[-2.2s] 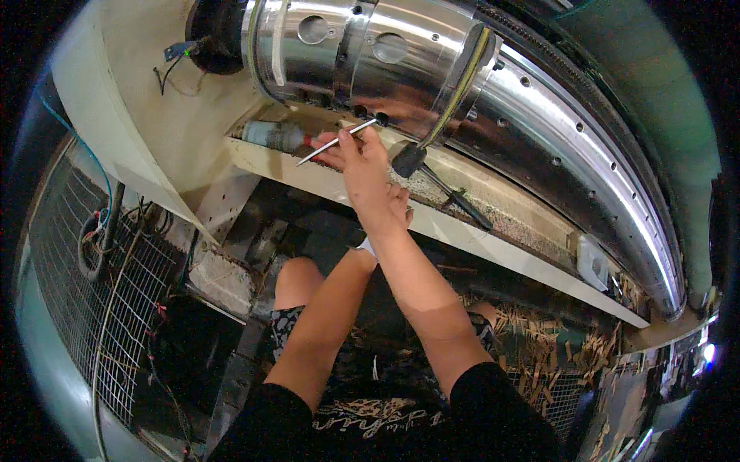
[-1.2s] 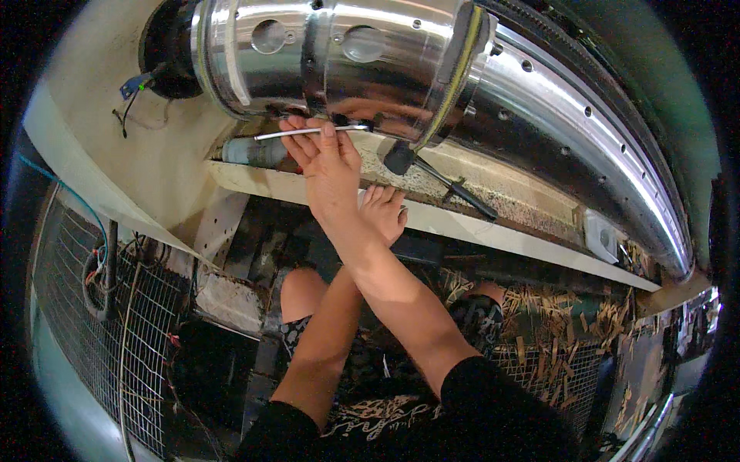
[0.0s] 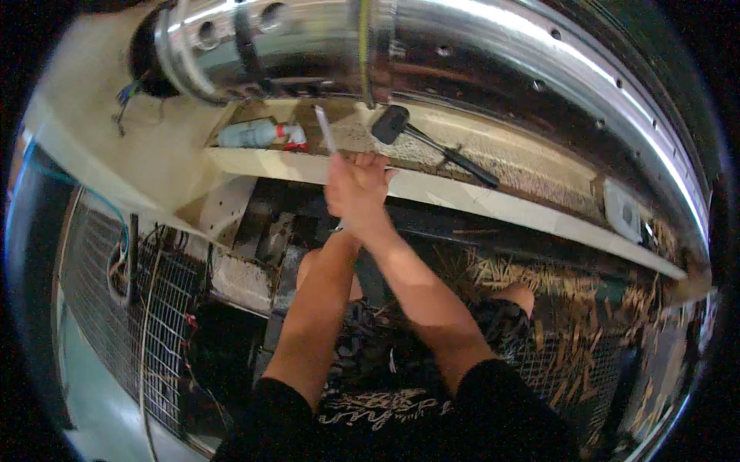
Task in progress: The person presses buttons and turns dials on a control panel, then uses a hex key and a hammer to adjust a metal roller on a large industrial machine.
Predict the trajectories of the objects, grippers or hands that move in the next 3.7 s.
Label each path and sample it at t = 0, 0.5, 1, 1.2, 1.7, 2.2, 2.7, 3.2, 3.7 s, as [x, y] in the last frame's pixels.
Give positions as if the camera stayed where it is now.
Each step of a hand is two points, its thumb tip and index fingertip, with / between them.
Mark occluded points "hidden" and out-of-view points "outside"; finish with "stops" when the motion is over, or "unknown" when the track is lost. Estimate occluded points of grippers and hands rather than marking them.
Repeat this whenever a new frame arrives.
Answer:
silver L-shaped hex key: [330, 139] [400, 173] [315, 132] [255, 108] [274, 104] [261, 105] [276, 103] [265, 96] [245, 111]
left hand: [390, 170]/[382, 163] [373, 174]/[369, 164] [316, 145]/[313, 143] [268, 119]/[264, 111] [269, 107]/[269, 89] [244, 80]/[273, 92] [257, 94]/[275, 87] [229, 108]/[265, 76] [217, 99]/[244, 92]
right hand: [348, 169]/[349, 178] [410, 185]/[412, 191] [395, 183]/[409, 173] [397, 181]/[414, 174] [401, 183]/[417, 173] [398, 184]/[413, 170] [398, 185]/[412, 174] [400, 184]/[412, 173] [397, 187]/[411, 180]

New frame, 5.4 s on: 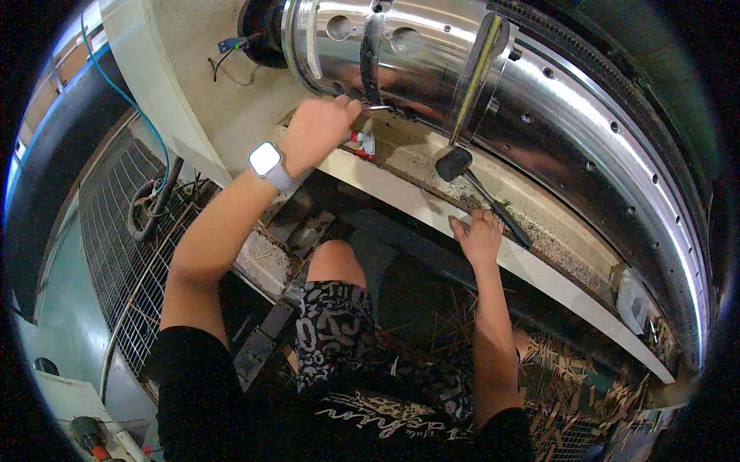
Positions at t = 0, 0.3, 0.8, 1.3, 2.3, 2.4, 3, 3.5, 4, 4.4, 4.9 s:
silver L-shaped hex key: [365, 109] [368, 112] [366, 109] [362, 116] [384, 130] [386, 136] [427, 139] [362, 107] [385, 102] [389, 108] [384, 105]
left hand: [341, 120]/[348, 111] [358, 119]/[350, 115] [367, 112]/[347, 120] [367, 117]/[345, 129] [382, 137]/[391, 153] [401, 142]/[406, 145] [408, 120]/[419, 125] [365, 122]/[373, 114] [369, 106]/[388, 87] [381, 135]/[407, 109] [377, 127]/[375, 111]

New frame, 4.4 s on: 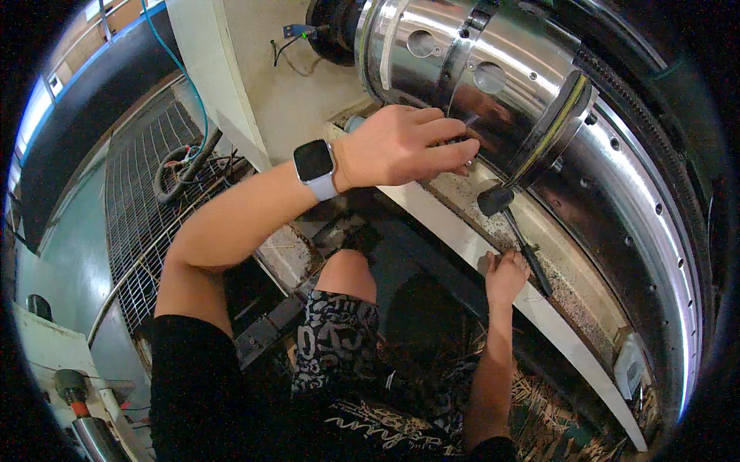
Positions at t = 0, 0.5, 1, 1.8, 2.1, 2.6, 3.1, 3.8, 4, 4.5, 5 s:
silver L-shaped hex key: [458, 141] [453, 136] [449, 132] [429, 117] [431, 138] [424, 139] [432, 90] [449, 92] [454, 95] [460, 106] [455, 98]
left hand: [443, 165]/[476, 147] [442, 157]/[443, 140] [448, 115]/[464, 124] [442, 123]/[443, 112] [458, 139]/[452, 124] [454, 147]/[445, 141] [441, 102]/[431, 102] [469, 115]/[449, 107] [469, 119]/[452, 111] [473, 125]/[454, 107] [469, 111]/[453, 104]
right hand: [491, 253]/[508, 255] [492, 256]/[508, 255] [490, 257]/[506, 256] [489, 256]/[503, 256] [489, 257]/[504, 256] [488, 257]/[503, 257] [489, 267]/[505, 263] [507, 281]/[519, 280] [504, 280]/[518, 280] [507, 283]/[520, 282] [523, 282]/[532, 273]

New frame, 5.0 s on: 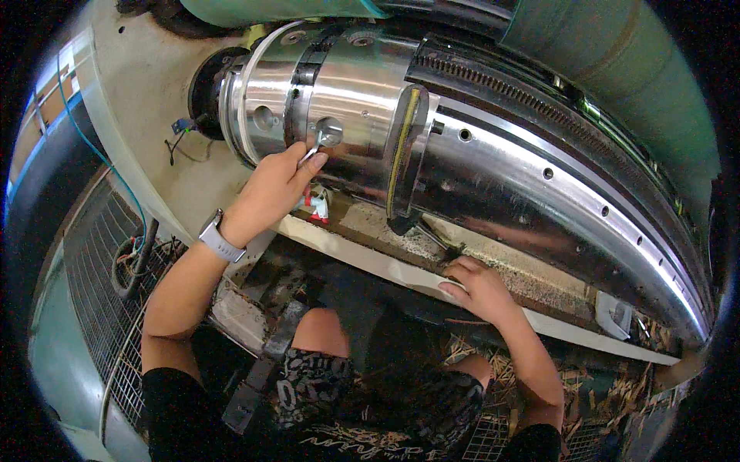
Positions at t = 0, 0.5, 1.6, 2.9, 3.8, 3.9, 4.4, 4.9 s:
silver L-shaped hex key: [311, 152] [250, 216] [309, 215] hidden hidden hidden hidden [304, 242]
steel roller collar with yellow-striped band: [363, 132] [363, 132] [363, 132] [331, 84] [637, 238] [660, 266] [689, 278] [669, 333]
left hand: [324, 160]/[313, 157] [264, 181]/[292, 180] [324, 189]/[333, 187] [341, 140]/[320, 122] [629, 275]/[621, 265] [655, 296]/[648, 286] [527, 403]/[528, 393] [316, 269]/[311, 268]
right hand: [445, 288]/[453, 276] [418, 277]/[428, 267] [435, 301]/[438, 283] [337, 83]/[343, 77] [627, 222]/[623, 211] [655, 248]/[651, 240] [680, 290]/[677, 288] [479, 322]/[477, 319]

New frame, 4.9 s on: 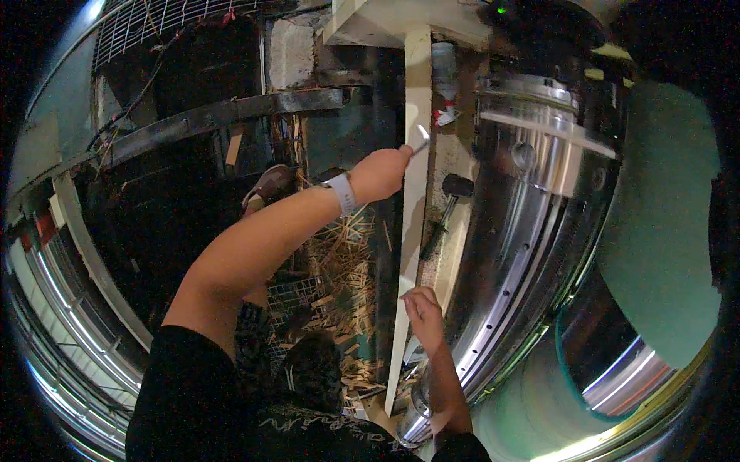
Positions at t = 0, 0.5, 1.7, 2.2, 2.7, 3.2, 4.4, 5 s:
silver L-shaped hex key: [417, 146] [448, 137] [462, 103] [459, 108] [461, 102] [464, 75] [470, 95] [479, 119]
left hand: [400, 169]/[398, 161] [432, 143]/[429, 136] [455, 104]/[440, 90] [453, 107]/[434, 95] [456, 104]/[443, 89] [457, 81]/[444, 65] [464, 104]/[472, 104] [471, 117]/[482, 119]
right hand: [407, 299]/[408, 295] [417, 208]/[427, 208] [419, 192]/[428, 201] [423, 189]/[428, 198] [424, 191]/[427, 199] [422, 180]/[427, 188] [426, 185]/[431, 189] [425, 195]/[428, 201]

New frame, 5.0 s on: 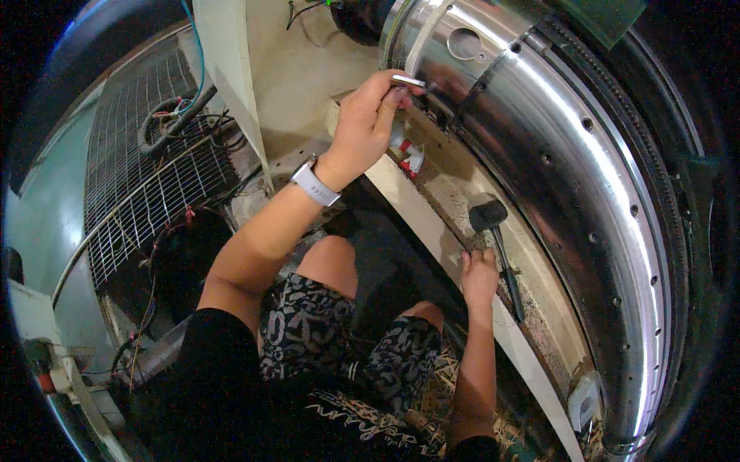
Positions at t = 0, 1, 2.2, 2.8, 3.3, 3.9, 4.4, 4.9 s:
silver L-shaped hex key: [407, 84] [403, 90] [410, 115] [408, 118] [411, 126] [392, 111] [437, 128] [436, 139]
left hand: [399, 90]/[410, 83] [423, 108]/[421, 97] [374, 124]/[394, 111] [376, 129]/[387, 119] [391, 138]/[387, 133] [390, 116]/[380, 134] [455, 129]/[465, 140] [425, 109]/[428, 116]
right hand: [466, 254]/[474, 258] [464, 255]/[473, 259] [464, 253]/[471, 257] [460, 254]/[470, 258] [460, 255]/[470, 259] [450, 241]/[456, 241] stops

